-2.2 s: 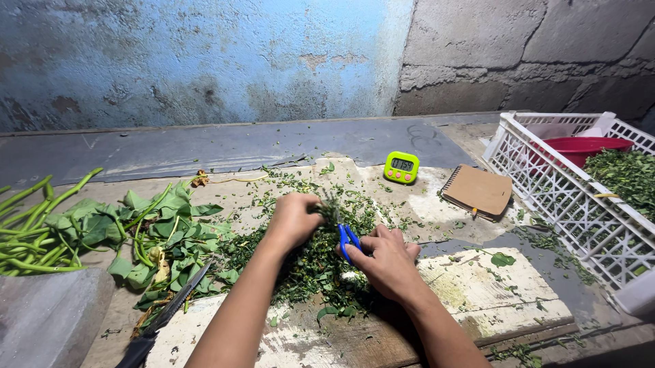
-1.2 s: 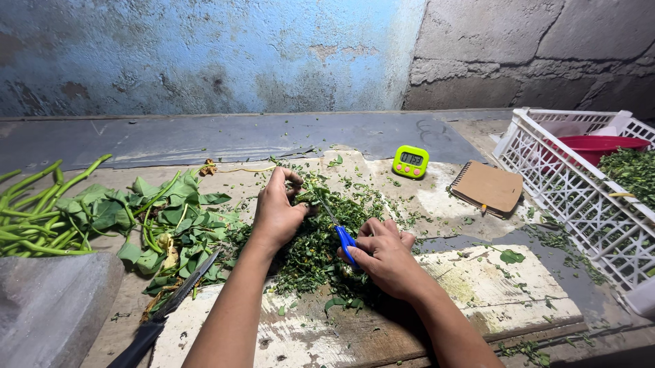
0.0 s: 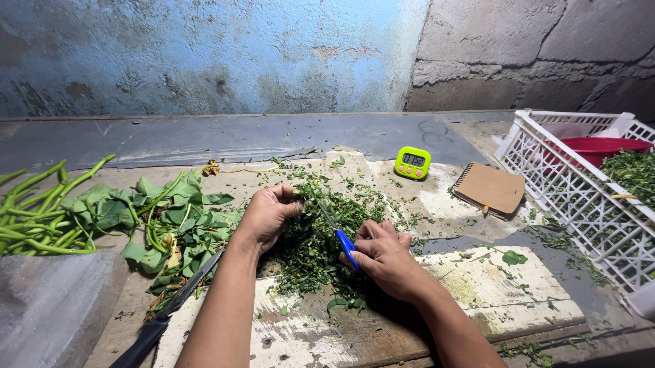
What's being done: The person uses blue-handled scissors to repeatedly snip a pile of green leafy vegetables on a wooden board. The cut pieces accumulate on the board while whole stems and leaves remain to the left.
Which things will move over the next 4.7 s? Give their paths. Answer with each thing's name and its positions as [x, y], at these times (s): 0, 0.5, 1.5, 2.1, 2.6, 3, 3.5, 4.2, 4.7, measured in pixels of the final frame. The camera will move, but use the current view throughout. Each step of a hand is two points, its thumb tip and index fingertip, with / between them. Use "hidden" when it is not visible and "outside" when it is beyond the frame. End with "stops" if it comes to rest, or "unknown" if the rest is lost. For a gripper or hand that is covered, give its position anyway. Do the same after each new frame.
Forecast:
left hand: [305, 207]/[302, 197] [304, 209]/[308, 195] [305, 203]/[303, 197] [304, 202]/[301, 195] [306, 198]/[307, 189] [311, 200]/[311, 191] [298, 189]/[293, 184] [309, 199]/[310, 191] [310, 200]/[311, 191]

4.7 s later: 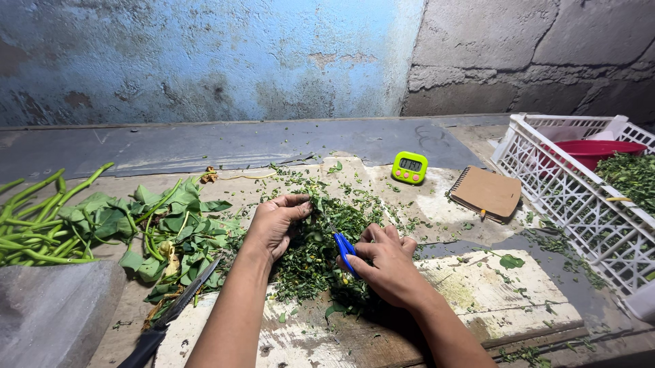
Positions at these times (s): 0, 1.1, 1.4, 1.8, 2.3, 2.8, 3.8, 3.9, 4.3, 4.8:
blue-handled scissors: [338, 236] [336, 239] [335, 237] [336, 241] [338, 239] [335, 240] [337, 238] [343, 233] [357, 223] [351, 228]
bunch of chopped green leaves: [315, 209] [310, 215] [307, 214] [307, 214] [305, 213] [306, 215] [305, 219] [319, 234] [319, 234] [335, 241]
left hand: [308, 206]/[309, 198] [306, 211]/[304, 202] [300, 206]/[298, 197] [305, 211]/[304, 197] [298, 204]/[297, 192] [305, 211]/[302, 193] [308, 212]/[298, 188] [310, 209]/[302, 188] [305, 270]/[326, 223] [309, 246]/[331, 237]
right hand: [344, 262]/[349, 266] [340, 266]/[348, 271] [342, 260]/[345, 271] [340, 268]/[348, 273] [345, 264]/[348, 267] [342, 268]/[348, 275] [346, 264]/[347, 266] [352, 257]/[350, 262] [362, 252]/[368, 244] [357, 258]/[366, 252]

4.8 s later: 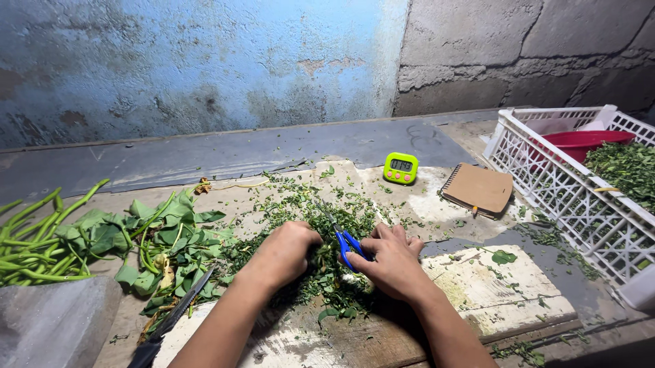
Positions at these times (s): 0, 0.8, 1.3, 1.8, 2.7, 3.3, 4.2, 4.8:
blue-handled scissors: [340, 232] [327, 244] [326, 241] [321, 242] [328, 242] [319, 244] [321, 246] [325, 242]
bunch of chopped green leaves: [318, 246] [297, 216] [293, 215] [288, 212] [290, 213] [290, 222] [291, 224] [286, 218]
left hand: [299, 253]/[321, 242] [289, 225]/[288, 209] [290, 226]/[290, 210] [281, 217]/[277, 203] [277, 224]/[278, 206] [290, 223]/[291, 212] [289, 223]/[287, 211] [278, 212]/[285, 202]
right hand: [346, 262]/[357, 255] [336, 271]/[346, 266] [336, 266]/[339, 267] [332, 274]/[345, 266] [337, 269]/[346, 264] [331, 274]/[339, 272] [330, 272]/[335, 272] [338, 273]/[348, 267]

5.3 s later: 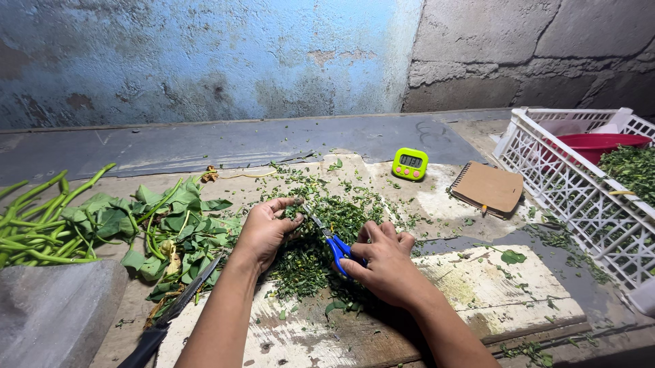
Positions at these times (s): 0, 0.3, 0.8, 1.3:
blue-handled scissors: [331, 237] [336, 232] [372, 206] [369, 208]
bunch of chopped green leaves: [297, 215] [298, 215] [332, 231] [350, 232]
left hand: [301, 220]/[302, 199] [302, 218]/[301, 200] [348, 239]/[338, 220] [344, 235]/[350, 227]
right hand: [340, 265]/[347, 260] [346, 259]/[352, 257] [371, 232]/[385, 227] [369, 236]/[383, 232]

